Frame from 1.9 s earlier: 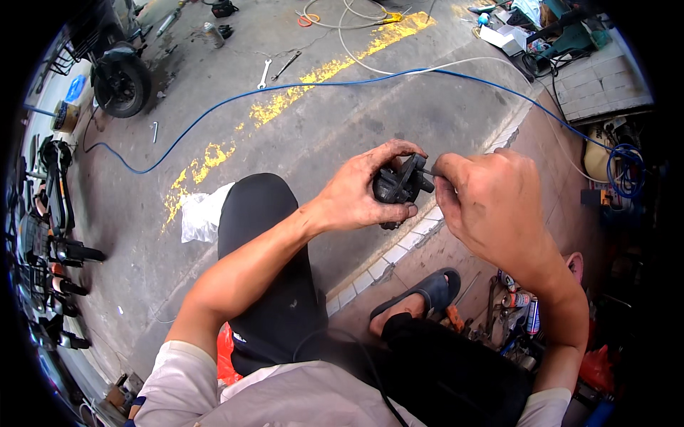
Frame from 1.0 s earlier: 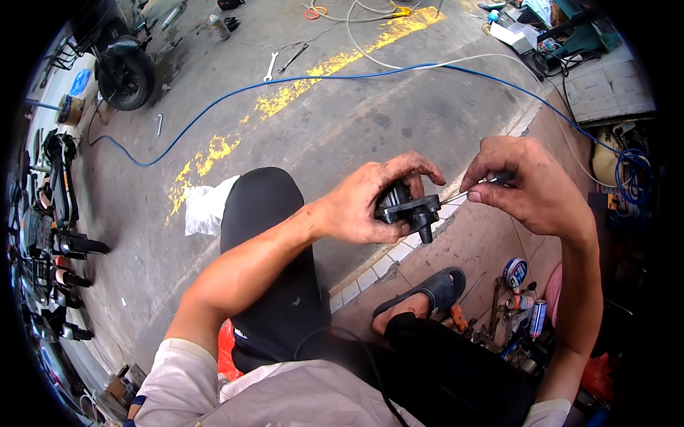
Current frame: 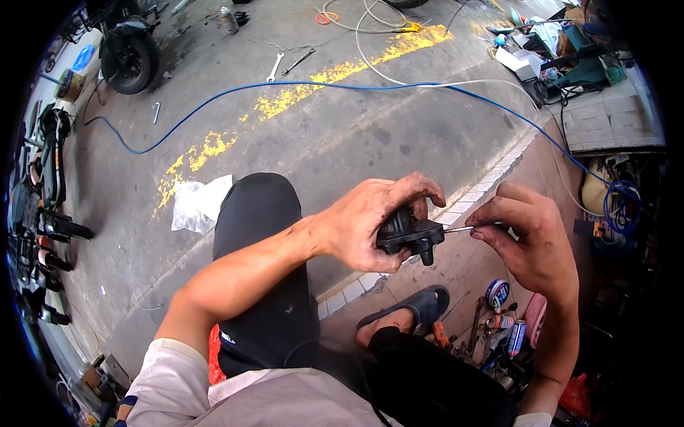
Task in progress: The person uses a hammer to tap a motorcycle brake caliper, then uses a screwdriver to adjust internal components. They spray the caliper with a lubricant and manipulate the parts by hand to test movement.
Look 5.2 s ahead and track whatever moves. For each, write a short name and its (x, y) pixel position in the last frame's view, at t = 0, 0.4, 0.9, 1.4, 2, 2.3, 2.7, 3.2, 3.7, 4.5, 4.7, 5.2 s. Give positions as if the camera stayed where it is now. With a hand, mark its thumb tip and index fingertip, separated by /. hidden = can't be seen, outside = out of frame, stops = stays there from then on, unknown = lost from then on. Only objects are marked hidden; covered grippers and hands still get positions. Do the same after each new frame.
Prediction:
black brake caliper: (409, 234) (400, 221) (405, 233) (404, 266) (409, 265) (407, 266) (409, 265) (410, 264) (401, 257) (408, 238) (410, 229) (417, 234)
small black-handled screwdriver: (473, 227) (458, 226) (472, 221) (446, 256) (477, 257) (465, 258) (445, 241) (463, 249) (469, 232) (474, 230) (481, 218) (464, 231)
left hand: (398, 247)/(440, 197) (392, 240)/(422, 182) (392, 247)/(430, 204) (392, 279)/(421, 243) (392, 276)/(398, 248) (393, 279)/(397, 250) (402, 281)/(422, 245) (400, 278)/(418, 243) (393, 275)/(418, 233) (403, 259)/(423, 211) (403, 247)/(424, 201) (411, 252)/(433, 205)
right hand: (482, 234)/(481, 222) (469, 239)/(469, 229) (484, 226)/(483, 217) (459, 302)/(475, 269) (495, 272)/(496, 254) (487, 272)/(485, 254) (458, 286)/(472, 260) (493, 265)/(490, 249) (470, 239)/(470, 231) (474, 239)/(472, 227) (483, 224)/(482, 211) (474, 236)/(475, 228)

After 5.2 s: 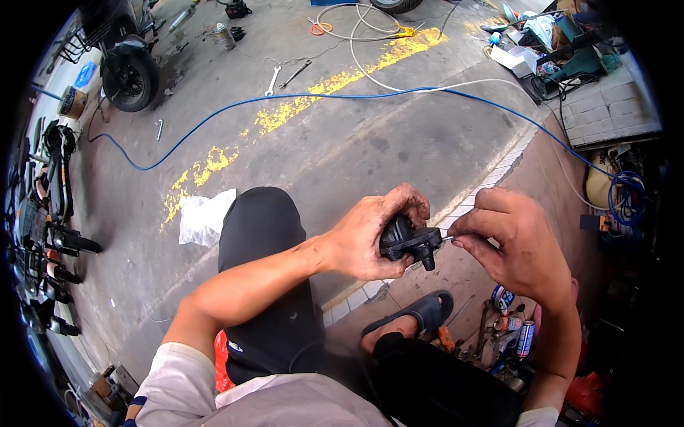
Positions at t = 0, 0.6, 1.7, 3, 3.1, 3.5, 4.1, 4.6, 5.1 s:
black brake caliper: (409, 241) (414, 244) (413, 235) (423, 213) (424, 211) (433, 215) (415, 220) (418, 232) (406, 207)
small black-handled screwdriver: (454, 237) (457, 236) (469, 220) (463, 209) (464, 207) (471, 213) (465, 215) (454, 225) (446, 204)
left hand: (405, 260)/(423, 212) (407, 260)/(426, 215) (407, 254)/(422, 208) (422, 231)/(422, 191) (421, 230)/(422, 190) (428, 234)/(434, 195) (409, 240)/(419, 195) (413, 250)/(421, 209) (414, 218)/(409, 184)
right hand: (465, 241)/(465, 233) (469, 238)/(466, 229) (475, 225)/(473, 217) (479, 216)/(471, 199) (481, 213)/(474, 197) (477, 226)/(478, 218) (476, 221)/(475, 212) (463, 230)/(462, 221) (456, 211)/(457, 204)

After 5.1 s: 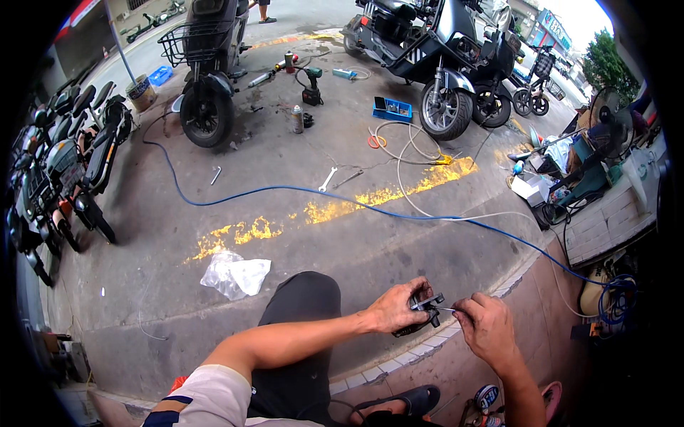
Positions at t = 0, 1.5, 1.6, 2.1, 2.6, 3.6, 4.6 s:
black brake caliper: (422, 310) (423, 307) (422, 301) (417, 296) (420, 299) (419, 299) (424, 295)
small black-handled screwdriver: (452, 310) (462, 308) (467, 303) (441, 357) (443, 366) (447, 360) (477, 289)
left hand: (426, 318)/(427, 294) (425, 316)/(427, 292) (424, 311)/(422, 287) (424, 294)/(415, 276) (425, 296)/(419, 279) (421, 295)/(417, 278) (421, 306)/(424, 273)
right hand: (458, 315)/(459, 310) (467, 311)/(470, 306) (469, 306)/(474, 305) (443, 359)/(446, 359) (447, 367)/(444, 370) (446, 365)/(446, 370) (482, 291)/(479, 287)

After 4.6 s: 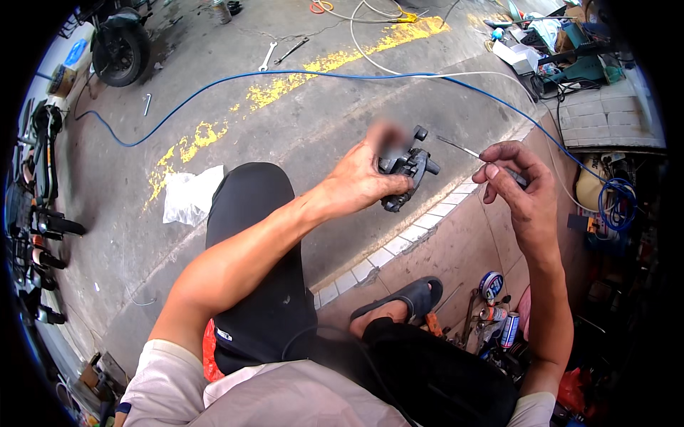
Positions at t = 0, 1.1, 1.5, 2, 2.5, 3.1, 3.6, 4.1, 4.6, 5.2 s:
black brake caliper: (406, 169) (417, 190) (416, 204) (413, 195) (413, 192) (416, 193) (422, 216) (423, 221) (419, 207) (412, 189)
small black-handled screwdriver: (483, 159) (486, 169) (484, 188) (474, 206) (462, 221) (495, 176) (484, 191) (481, 196) (481, 190) (477, 178)
left hand: (404, 184)/(400, 138) (401, 214)/(428, 161) (399, 227)/(432, 175) (399, 214)/(426, 162) (399, 210)/(424, 159) (400, 212)/(430, 157) (406, 240)/(442, 183) (406, 232)/(439, 193) (398, 222)/(424, 180) (399, 195)/(420, 162)
right hand: (491, 164)/(484, 156) (498, 144)/(486, 166) (492, 167)/(483, 185) (481, 208)/(479, 210) (459, 231)/(464, 227) (522, 156)/(505, 173) (504, 161)/(494, 182) (500, 174)/(487, 190) (499, 172)/(486, 188) (492, 166)/(481, 177)

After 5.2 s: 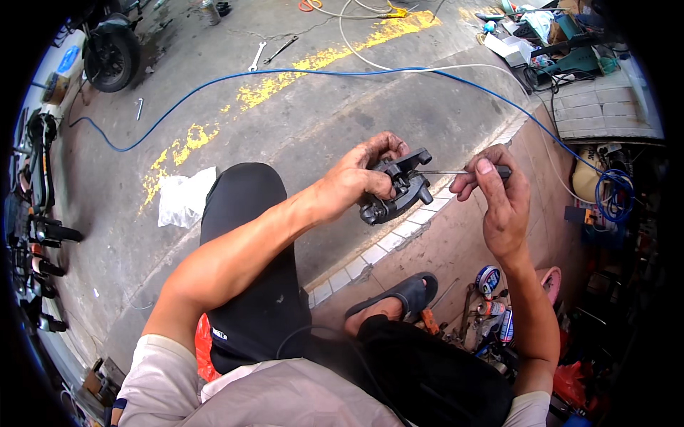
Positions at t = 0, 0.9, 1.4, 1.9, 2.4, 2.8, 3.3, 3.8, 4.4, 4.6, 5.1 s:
black brake caliper: (400, 185) (385, 154) (373, 157) (370, 156) (370, 152) (368, 146) (369, 152) (372, 164) (368, 166) (371, 168) (375, 171)
small black-handled screwdriver: (466, 172) (446, 169) (416, 186) (408, 185) (391, 175) (394, 185) (390, 192) (405, 190) (397, 185) (396, 183) (398, 189)
left hand: (386, 191)/(408, 156) (373, 132)/(390, 138) (359, 136)/(374, 143) (353, 135)/(365, 142) (358, 130)/(366, 136) (374, 140)/(346, 138) (377, 155)/(348, 138) (362, 143)/(371, 149) (358, 147)/(367, 151) (360, 148)/(370, 153) (364, 151)/(375, 158)
right hand: (482, 159)/(470, 170) (468, 171)/(452, 171) (424, 202)/(416, 193) (421, 200)/(410, 181) (411, 208)/(400, 176) (405, 226)/(403, 180) (401, 217)/(401, 199) (417, 211)/(414, 197) (408, 201)/(406, 184) (410, 201)/(405, 183) (410, 211)/(405, 188)

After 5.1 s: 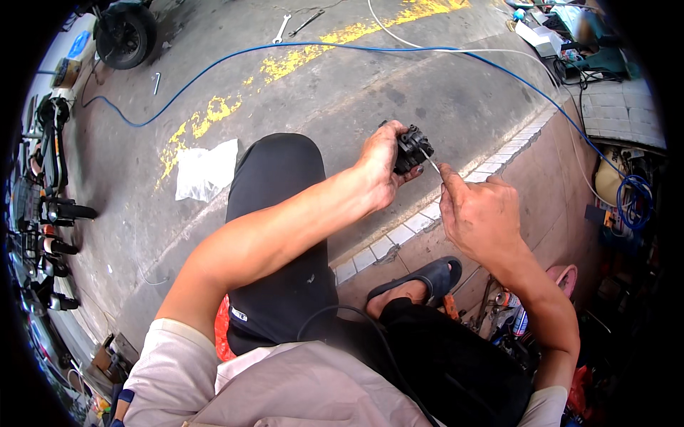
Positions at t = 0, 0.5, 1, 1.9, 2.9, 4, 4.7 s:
black brake caliper: (411, 148) (416, 159) (410, 146) (410, 148) (425, 138) (424, 150) (431, 154)
small black-handled screwdriver: (437, 169) (430, 166) (439, 166) (435, 162) (481, 166) (453, 186) (468, 189)
left hand: (401, 126)/(412, 134) (410, 136)/(417, 145) (403, 121)/(410, 131) (400, 125)/(411, 134) (415, 117)/(426, 124) (428, 121)/(435, 131) (434, 125)/(440, 135)
right hand: (449, 193)/(444, 168) (446, 187)/(441, 168) (453, 187)/(451, 169) (453, 189)/(446, 163) (486, 177)/(480, 162) (463, 198)/(459, 190) (476, 197)/(473, 191)

